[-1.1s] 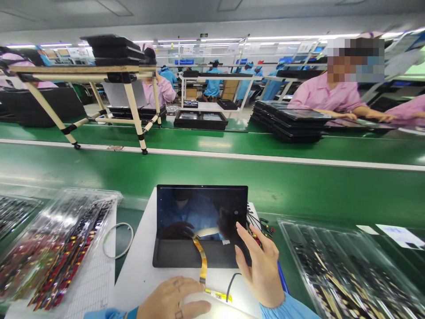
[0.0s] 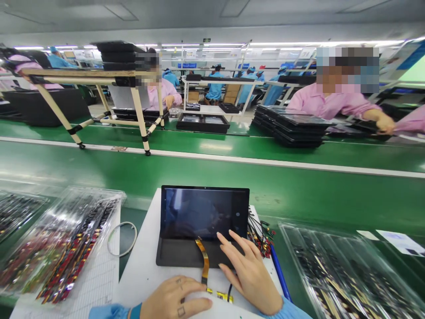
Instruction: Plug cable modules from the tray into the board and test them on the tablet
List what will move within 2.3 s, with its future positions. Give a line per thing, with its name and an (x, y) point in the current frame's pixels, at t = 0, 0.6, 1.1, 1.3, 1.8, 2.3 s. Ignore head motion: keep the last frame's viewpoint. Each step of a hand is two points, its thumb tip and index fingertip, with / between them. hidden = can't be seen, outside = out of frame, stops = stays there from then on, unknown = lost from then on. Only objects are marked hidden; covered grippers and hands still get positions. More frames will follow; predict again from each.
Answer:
white foam pad: (220, 309) (223, 312) (223, 317) (224, 318) outside outside
left hand: outside/(208, 303) (199, 316)/(208, 303) outside/(210, 305) outside/(209, 305) outside/(209, 302) outside
right hand: (224, 260)/(219, 249) (229, 269)/(222, 246) (233, 265)/(231, 241) (230, 267)/(226, 245) (245, 295)/(232, 269) outside

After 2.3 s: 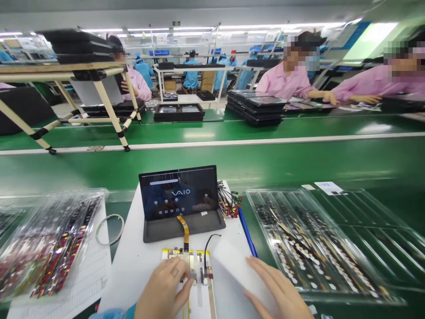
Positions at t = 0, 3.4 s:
white foam pad: (243, 274) (236, 281)
left hand: (183, 276)/(190, 276) (166, 284)/(173, 291)
right hand: (250, 289)/(248, 258) (315, 267)/(306, 253)

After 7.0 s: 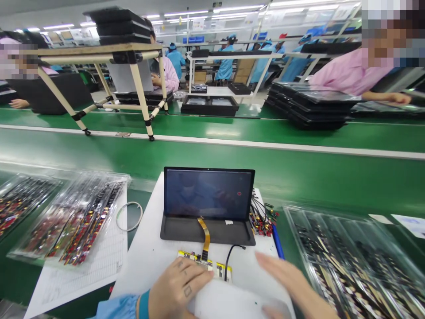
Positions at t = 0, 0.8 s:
white foam pad: (236, 303) (245, 304)
left hand: outside/(214, 273) (199, 310)/(214, 269)
right hand: (261, 291)/(256, 254) (255, 218)/(252, 207)

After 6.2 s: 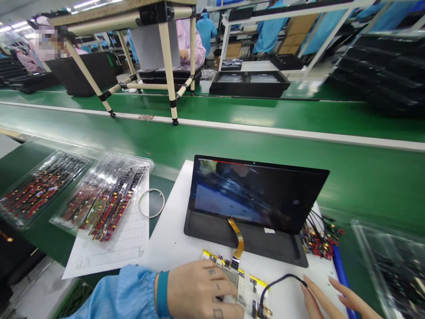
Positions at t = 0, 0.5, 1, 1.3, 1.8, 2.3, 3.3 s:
white foam pad: (242, 312) (242, 316) (251, 317) outside outside outside outside
left hand: outside/(240, 311) outside outside outside/(257, 317) outside/(253, 312) (236, 314)/(255, 306) outside/(257, 314)

